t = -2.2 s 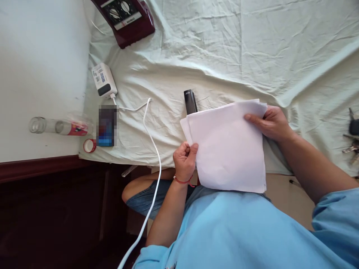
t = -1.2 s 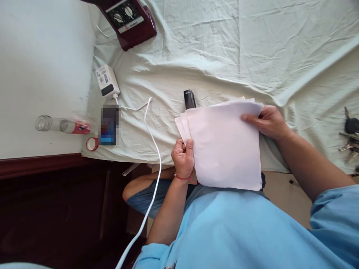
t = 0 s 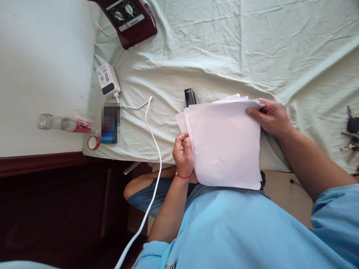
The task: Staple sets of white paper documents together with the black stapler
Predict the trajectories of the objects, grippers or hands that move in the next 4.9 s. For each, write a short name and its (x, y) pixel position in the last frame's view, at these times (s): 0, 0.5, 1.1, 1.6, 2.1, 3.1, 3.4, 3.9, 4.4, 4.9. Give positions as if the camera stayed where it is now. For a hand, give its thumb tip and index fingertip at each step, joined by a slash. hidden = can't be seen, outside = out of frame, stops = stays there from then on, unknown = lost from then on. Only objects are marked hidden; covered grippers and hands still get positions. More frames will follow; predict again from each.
left hand: (187, 138)/(189, 135) (194, 138)/(187, 144) (188, 138)/(182, 136) (187, 137)/(188, 136) (195, 138)/(189, 140) (206, 143)/(198, 139) (199, 140)/(190, 134) (199, 141)/(180, 127) stops
right hand: (242, 110)/(250, 114) (244, 110)/(248, 113) (243, 110)/(252, 116) (244, 110)/(251, 116) (243, 110)/(250, 115) (244, 110)/(246, 102) (242, 111)/(247, 103) (242, 110)/(245, 106) stops

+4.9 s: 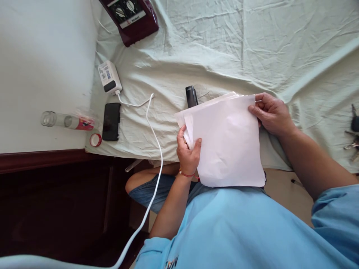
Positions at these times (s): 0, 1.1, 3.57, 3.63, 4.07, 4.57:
stack of white paper documents: (225, 141) (224, 145) (234, 139) (235, 136) (233, 128) (243, 141)
left hand: (200, 139)/(183, 126) (201, 137)/(197, 132) (180, 129)/(183, 129) (183, 134)/(183, 132) (193, 136)/(189, 136) unknown
right hand: (244, 109)/(247, 104) (243, 113)/(248, 106) (272, 117)/(259, 115) (271, 117)/(260, 115) (272, 120)/(262, 116) (277, 119)/(260, 117)

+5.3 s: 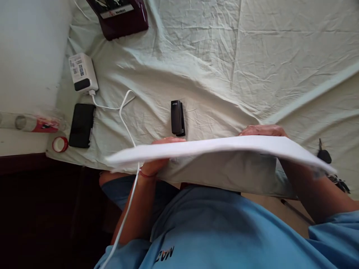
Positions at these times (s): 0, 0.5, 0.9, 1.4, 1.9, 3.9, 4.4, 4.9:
stack of white paper documents: (222, 146) (228, 123) (237, 139) (234, 144) (236, 147) (236, 154) (233, 154) (231, 154)
left hand: (178, 146)/(180, 144) (180, 135)/(177, 146) (193, 147)/(185, 147) (185, 141)/(173, 137) (182, 136)/(172, 132) (171, 127)/(167, 119) (183, 115)/(175, 120) unknown
right hand: (248, 145)/(239, 143) (252, 131)/(254, 135) (259, 149)/(261, 155) (249, 163)/(250, 167) (244, 172)/(241, 176) (238, 179)/(237, 175) (237, 179)/(234, 174) (236, 178)/(233, 174)

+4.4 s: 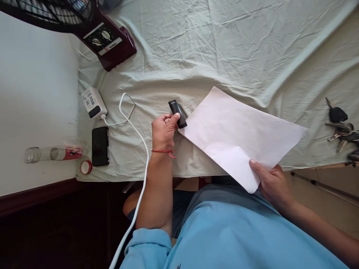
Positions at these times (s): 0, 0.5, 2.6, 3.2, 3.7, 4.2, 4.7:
stack of white paper documents: (238, 137) (237, 137) (209, 121) (208, 117) (209, 115) stops
black stapler: (178, 114) hidden (155, 90) stops
right hand: (249, 160)/(246, 156) (247, 158)/(245, 157) (210, 89)/(221, 96) (211, 89)/(224, 91) (211, 88)/(221, 91) (212, 87)/(220, 89) (210, 78)/(225, 87)

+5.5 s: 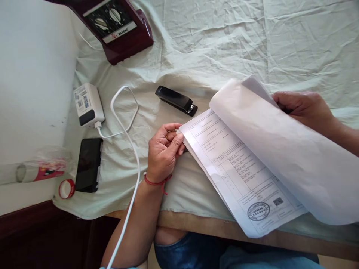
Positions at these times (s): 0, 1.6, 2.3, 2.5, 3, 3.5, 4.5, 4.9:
stack of white paper documents: (263, 157) (260, 160) (263, 169) (263, 170) (264, 177) (265, 180) (260, 169) (263, 169)
left hand: (188, 133)/(182, 128) (190, 139)/(178, 131) (190, 141)/(198, 141) (190, 141)/(197, 136) (196, 147)/(206, 142) (190, 141)/(195, 126) (187, 140)/(194, 128) (185, 140)/(196, 140)
right hand: (257, 117)/(274, 118) (258, 118)/(254, 95) (250, 157)/(253, 165) (240, 166)/(228, 163) (240, 144)/(227, 139) (245, 128)/(243, 115) (242, 139)/(230, 123) (243, 136)/(228, 129)

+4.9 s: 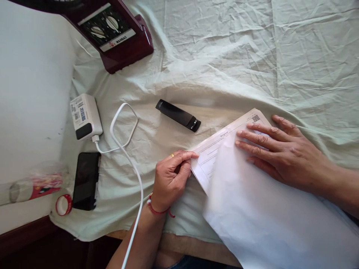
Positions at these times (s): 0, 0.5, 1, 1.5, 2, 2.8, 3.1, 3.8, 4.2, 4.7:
stack of white paper documents: (275, 198) (274, 203) (278, 216) (278, 208) (276, 206) (275, 203) (275, 204) (278, 209) (277, 209) (282, 210)
left hand: (188, 159)/(199, 158) (187, 160)/(198, 157) (193, 189)/(203, 164) (197, 160)/(196, 166) (196, 158)/(194, 164) (196, 157)/(193, 148) (196, 157)/(198, 146) (200, 163)/(200, 156) (205, 164)/(209, 154) (202, 168)/(209, 167)
right hand: (250, 154)/(234, 146) (262, 144)/(244, 136) (253, 163)/(228, 164) (261, 149)/(235, 149) (262, 134)/(253, 125) (262, 129)/(260, 123) (259, 129)/(267, 134) (268, 125)/(265, 125) (263, 129)/(255, 131) (264, 130)/(261, 129)

